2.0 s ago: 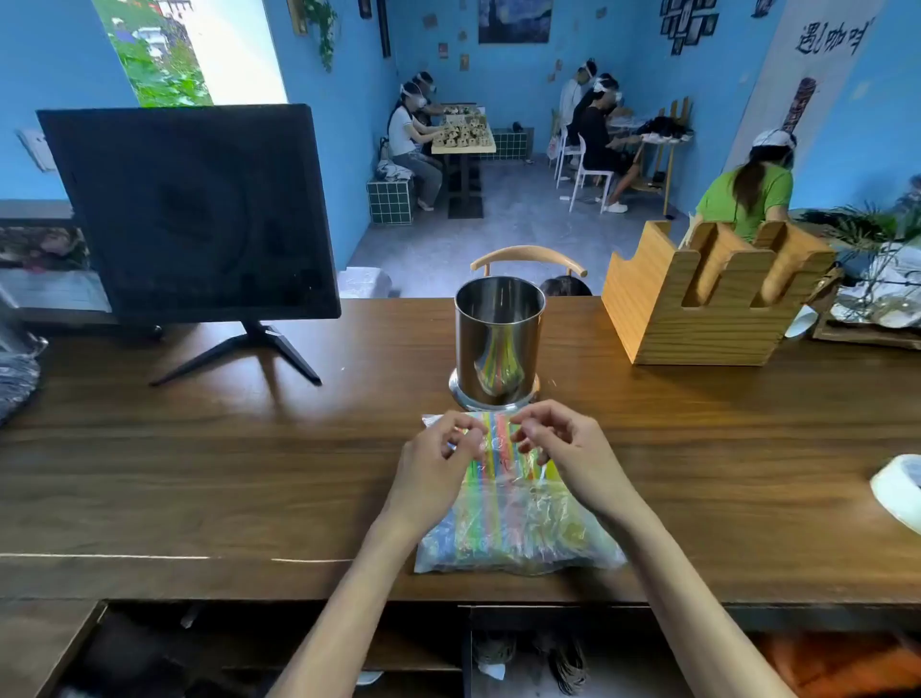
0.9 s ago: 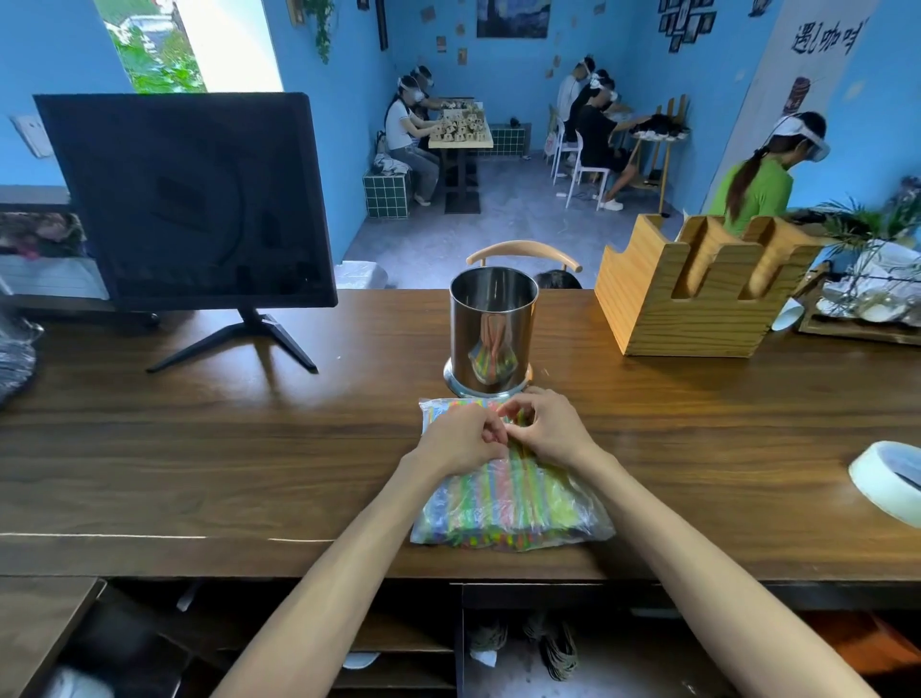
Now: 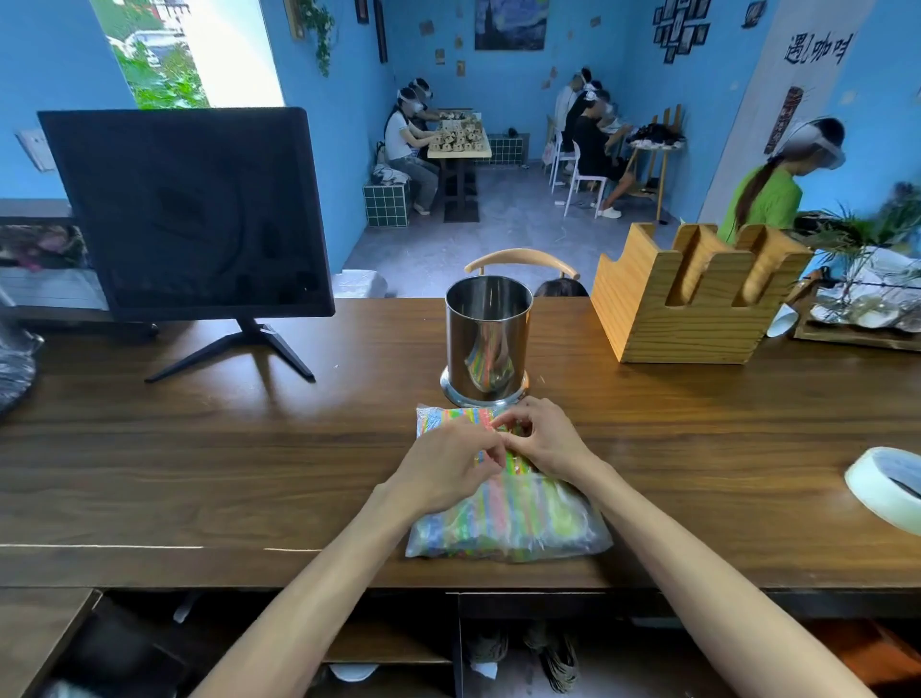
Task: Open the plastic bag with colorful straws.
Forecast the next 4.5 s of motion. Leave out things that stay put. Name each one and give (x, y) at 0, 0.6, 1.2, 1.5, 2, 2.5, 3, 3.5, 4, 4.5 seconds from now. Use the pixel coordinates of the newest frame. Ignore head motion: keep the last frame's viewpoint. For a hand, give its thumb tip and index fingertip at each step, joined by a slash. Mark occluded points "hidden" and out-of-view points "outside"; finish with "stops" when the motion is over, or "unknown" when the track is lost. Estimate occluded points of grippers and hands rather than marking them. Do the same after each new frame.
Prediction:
clear plastic bag: (507, 492) (508, 528) (511, 537) (504, 530) (534, 517) (555, 492) (549, 466) (550, 469) (536, 464) (535, 459)
bundle of colorful straws: (504, 489) (489, 476) (497, 476) (498, 478) (503, 480) (512, 475) (513, 482) (514, 476) (524, 476) (523, 468)
left hand: (499, 461)/(501, 462) (503, 645)/(518, 634) (494, 519)/(502, 504) (393, 482)/(444, 434) (455, 501)/(475, 464) (523, 530)/(488, 489) (535, 474)/(490, 459) (548, 442)/(523, 402) (521, 434)/(487, 412) (523, 429)/(497, 441)
right hand: (489, 435)/(490, 427) (488, 429)/(494, 423) (515, 418)/(518, 408) (553, 441)/(565, 422) (521, 411)/(521, 407) (475, 427)/(472, 420) (496, 415)/(490, 394) (551, 496)/(569, 505) (539, 431)/(600, 424) (531, 440)/(580, 428)

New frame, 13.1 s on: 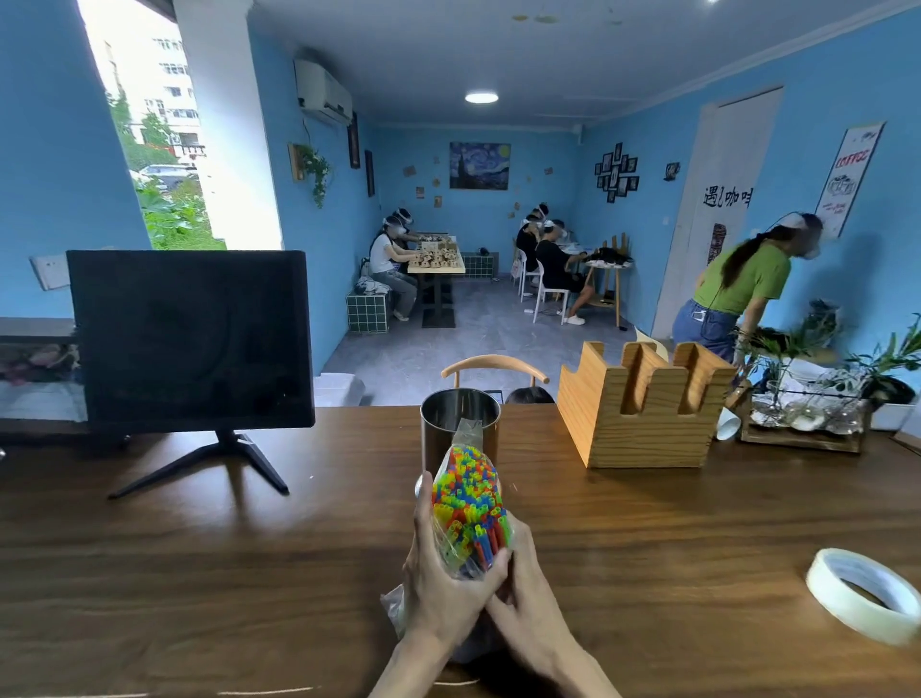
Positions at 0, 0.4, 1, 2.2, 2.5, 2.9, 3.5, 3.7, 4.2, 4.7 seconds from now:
clear plastic bag: hidden hidden (460, 568) (465, 593) (462, 617) (465, 609) (467, 612) (468, 614) (474, 617) (474, 620)

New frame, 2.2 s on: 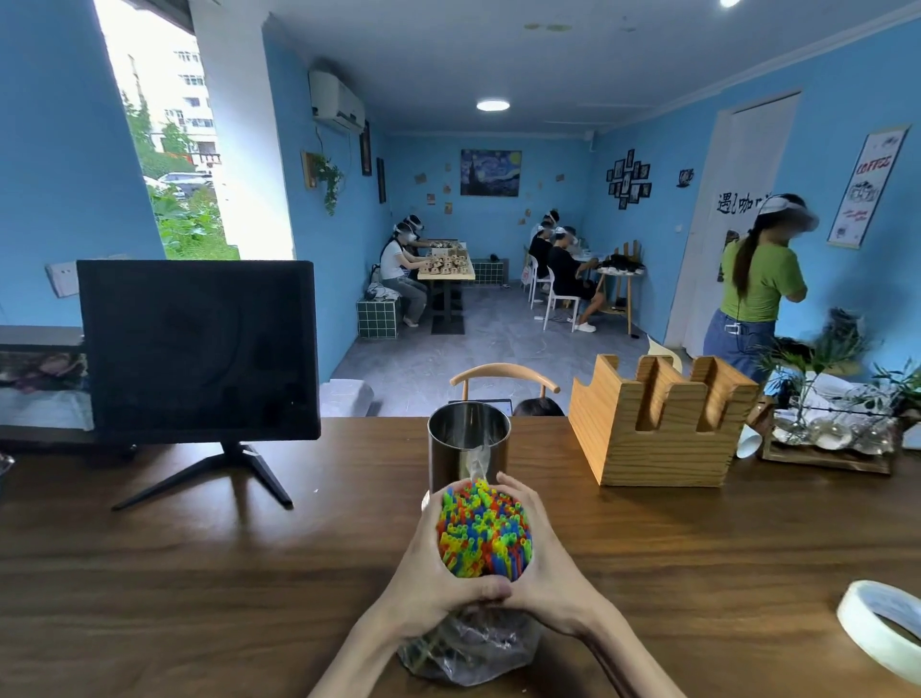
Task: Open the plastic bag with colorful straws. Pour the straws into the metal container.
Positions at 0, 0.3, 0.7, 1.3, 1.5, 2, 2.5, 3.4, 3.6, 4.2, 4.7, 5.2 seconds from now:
clear plastic bag: (472, 626) (469, 651) (472, 641) (474, 643) (475, 646) (481, 648) (482, 653) (472, 660) (479, 655) (483, 585) (474, 597) (485, 556)
bundle of colorful straws: (482, 540) (476, 554) (484, 551) (486, 544) (485, 543) (488, 544) (480, 546) (479, 549) (484, 541) (483, 464) (478, 469) (483, 435)
left hand: (512, 593)/(472, 487) (492, 621)/(442, 506) (480, 614)/(459, 516) (497, 630)/(456, 524) (502, 621)/(460, 526) (507, 616)/(462, 539) (508, 591)/(445, 516) (488, 564)/(440, 508) (480, 546)/(431, 490) (464, 460)/(453, 414) (459, 463)/(447, 419) (467, 436)/(451, 396)
right hand: (469, 595)/(491, 487) (466, 640)/(493, 504) (487, 610)/(489, 514) (463, 592)/(502, 522) (464, 602)/(498, 528) (481, 563)/(501, 531) (463, 595)/(504, 527) (446, 616)/(495, 529) (452, 611)/(502, 518) (488, 469)/(545, 418) (462, 481)/(518, 424) (477, 445)/(520, 394)

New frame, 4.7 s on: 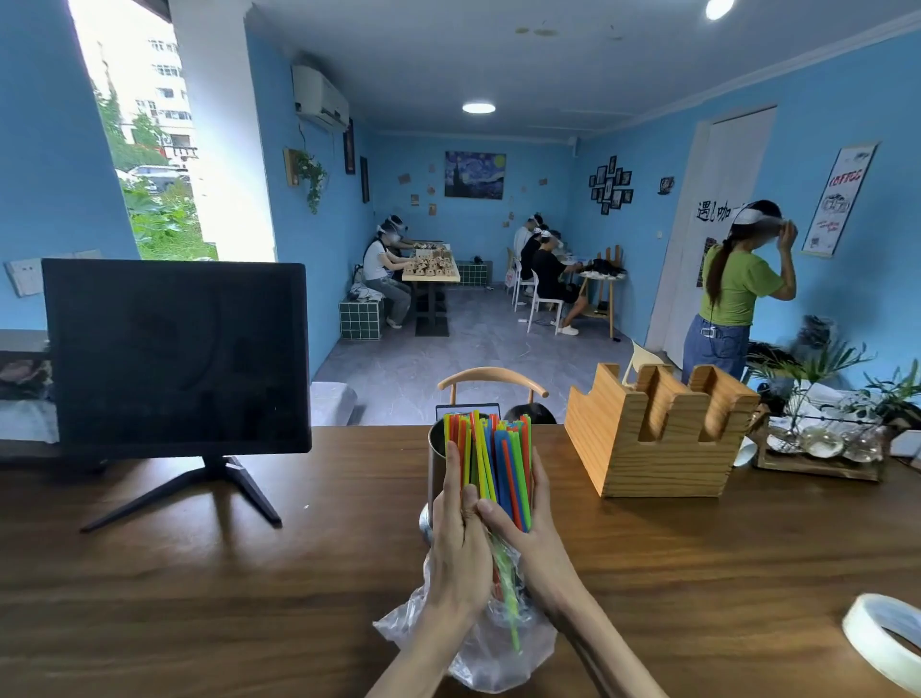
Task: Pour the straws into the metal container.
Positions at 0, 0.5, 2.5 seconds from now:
clear plastic bag: (489, 630) (500, 585) hidden
bundle of colorful straws: (489, 489) (494, 453) hidden
left hand: (468, 483)/(456, 436) (477, 454)/(459, 411) unknown
right hand: (475, 503)/(529, 440) (489, 464)/(530, 408) unknown

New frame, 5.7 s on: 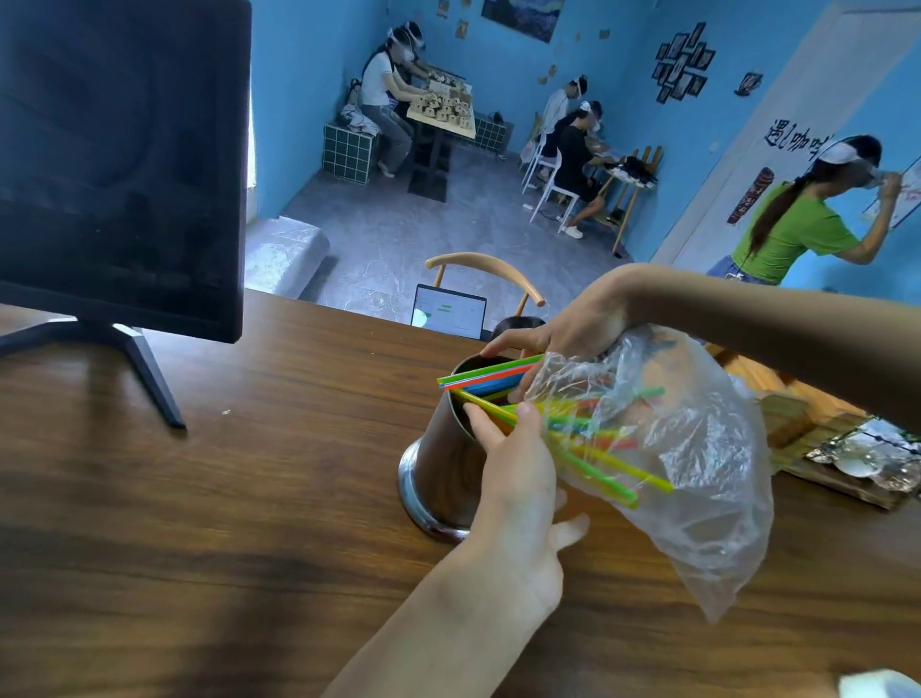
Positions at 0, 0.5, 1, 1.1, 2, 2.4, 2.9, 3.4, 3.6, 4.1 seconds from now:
clear plastic bag: hidden (668, 452) (654, 448) (654, 441) (650, 457) (600, 479) (582, 473) (582, 471) (580, 490) (559, 469)
bundle of colorful straws: hidden (547, 427) (536, 412) (535, 406) (565, 416) (557, 405) (538, 408) (538, 401) (544, 400) (559, 400)

